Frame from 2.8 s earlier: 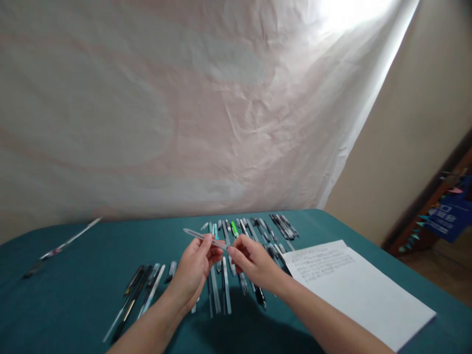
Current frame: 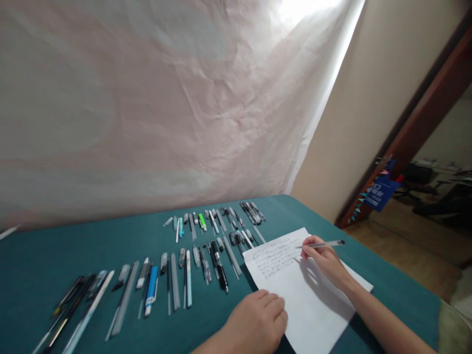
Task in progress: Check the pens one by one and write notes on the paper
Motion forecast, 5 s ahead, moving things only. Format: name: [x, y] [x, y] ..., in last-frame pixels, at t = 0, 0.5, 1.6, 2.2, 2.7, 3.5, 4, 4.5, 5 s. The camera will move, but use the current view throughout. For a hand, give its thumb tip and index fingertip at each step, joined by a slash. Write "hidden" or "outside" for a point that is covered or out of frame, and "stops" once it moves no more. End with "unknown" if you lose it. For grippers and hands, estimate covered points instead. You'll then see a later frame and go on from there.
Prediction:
clear pen with black end: [321, 245] [319, 252] [318, 253] [318, 253] [317, 254] [311, 243] [247, 233] [231, 242] [216, 258]
clear pen cap: [168, 221] [168, 221] [168, 221] [168, 221] [168, 221] [168, 221] [173, 221] [178, 221] [194, 233]
white sheet of paper with notes: [304, 289] [292, 287] stops
left hand: [287, 324]/[291, 320] [278, 322]/[287, 304] [281, 327]/[281, 308] [280, 326]/[281, 310] [280, 326]/[282, 309] [234, 255]/[238, 249] [170, 224]/[168, 219] [178, 223]/[183, 217] [190, 234]/[190, 230]
right hand: [305, 245]/[304, 248] [303, 252]/[306, 258] [303, 253]/[307, 262] [303, 253]/[306, 261] [303, 254]/[307, 261] [294, 243]/[294, 251] [238, 227]/[226, 232] [223, 240]/[218, 241] [219, 262]/[204, 254]

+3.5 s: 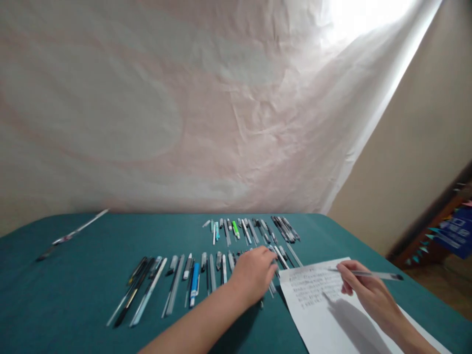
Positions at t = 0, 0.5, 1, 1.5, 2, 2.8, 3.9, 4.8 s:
clear pen with black end: [367, 273] [300, 246] [283, 252] [270, 263] [270, 266] [274, 271] [299, 221] [296, 228]
clear pen cap: [206, 223] [212, 223] [218, 222] [234, 235] [243, 244] [246, 246] [290, 210] hidden
left hand: [275, 266]/[278, 261] [212, 224]/[209, 219] [221, 224]/[225, 220] [234, 236]/[234, 233] [243, 241]/[242, 238] [247, 240]/[245, 236] [256, 270]/[257, 253] [259, 289]/[271, 282]
right hand: [340, 270]/[340, 278] [285, 239]/[270, 241] [268, 248]/[262, 248] [263, 269]/[251, 258] [266, 271]/[252, 263] [265, 273]/[252, 271] [301, 228]/[302, 233] [302, 243]/[303, 250]

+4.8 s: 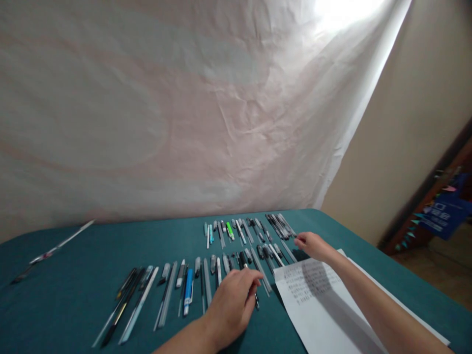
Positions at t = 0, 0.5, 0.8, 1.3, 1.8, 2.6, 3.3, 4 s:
frosted clear pen barrel: [288, 251] [288, 251] [288, 251] [288, 251] [288, 251] [290, 251] [243, 268] [243, 266]
thin pen refill: hidden [294, 269] [294, 269] [289, 261] [266, 281] [251, 281] hidden hidden
left hand: [253, 293]/[265, 284] [258, 303]/[275, 298] [257, 303]/[277, 299] [259, 305]/[276, 301] [265, 280]/[268, 274] [252, 269]/[249, 262] [255, 273]/[261, 270] [251, 269]/[257, 269]
right hand: [296, 241]/[298, 247] [320, 273]/[330, 286] [313, 269]/[313, 273] [298, 268]/[299, 271] [271, 287]/[272, 291] [299, 262]/[298, 257] [263, 283]/[258, 282] [263, 277]/[264, 289]

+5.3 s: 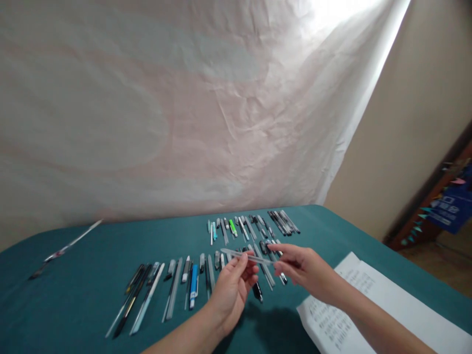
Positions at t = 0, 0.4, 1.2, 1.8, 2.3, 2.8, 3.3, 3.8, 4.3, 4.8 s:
frosted clear pen barrel: [247, 257] [239, 253] [241, 256] [241, 257] [239, 257] [238, 257] [239, 257] [238, 257] [233, 255] [234, 253]
left hand: [246, 256]/[251, 253] [239, 253]/[243, 249] [240, 255]/[244, 252] [241, 256]/[246, 255] [241, 257]/[243, 255] [239, 256]/[241, 255] [240, 256]/[242, 254] [241, 257]/[244, 255] [238, 254]/[240, 253] [237, 254]/[240, 252]
right hand: [277, 264]/[268, 249] [304, 301]/[292, 295] [305, 249]/[299, 254] [283, 247]/[286, 248] [283, 243]/[285, 246] [266, 263]/[262, 262] [264, 262]/[263, 260] [265, 264]/[258, 256] [255, 261]/[255, 254] [256, 261]/[258, 257]

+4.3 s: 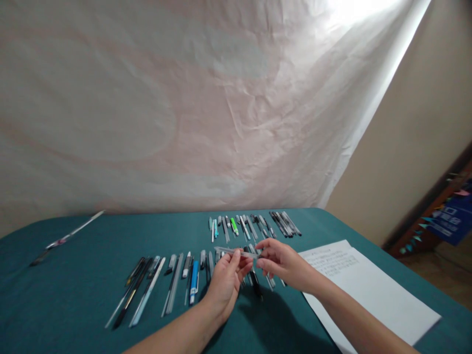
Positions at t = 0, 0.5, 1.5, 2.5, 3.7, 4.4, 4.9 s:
frosted clear pen barrel: [237, 253] [236, 251] [237, 253] [238, 252] [307, 263] [303, 270] [349, 268]
white sheet of paper with notes: [361, 293] [361, 293] [361, 293] [361, 293] [359, 299] [346, 316] [345, 324]
left hand: [241, 252]/[243, 251] [240, 252]/[242, 250] [242, 252]/[245, 252] [242, 253]/[245, 252] [280, 292]/[281, 298] [297, 348]/[319, 345] outside
right hand: [259, 260]/[258, 253] [258, 260]/[260, 257] [262, 252]/[265, 269] [260, 258]/[267, 268] [296, 259]/[290, 254] [292, 262]/[287, 263] [329, 263]/[319, 263]

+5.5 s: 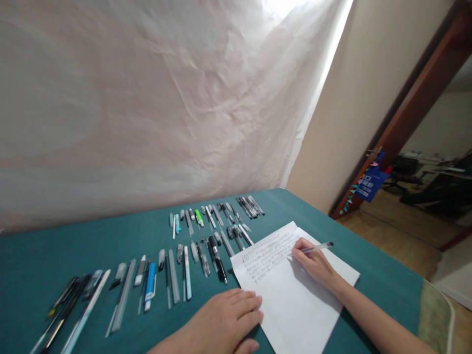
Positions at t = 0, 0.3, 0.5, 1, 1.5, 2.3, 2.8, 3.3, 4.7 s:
frosted clear pen barrel: [312, 250] [312, 251] [312, 251] [312, 250] [312, 250] [311, 250] [311, 244] [254, 228] [249, 269]
left hand: [260, 351]/[274, 322] [260, 350]/[271, 322] [261, 352]/[271, 323] outside/[271, 322] outside/[269, 321] outside/[272, 322] [261, 351]/[267, 322] [247, 317]/[254, 302] [198, 251]/[207, 260]
right hand: [296, 250]/[299, 258] [295, 251]/[298, 257] [295, 251]/[298, 258] [295, 251]/[299, 257] [295, 251]/[299, 257] [295, 251]/[299, 257] [292, 242]/[289, 247] [247, 229]/[244, 224] [227, 263]/[226, 268]

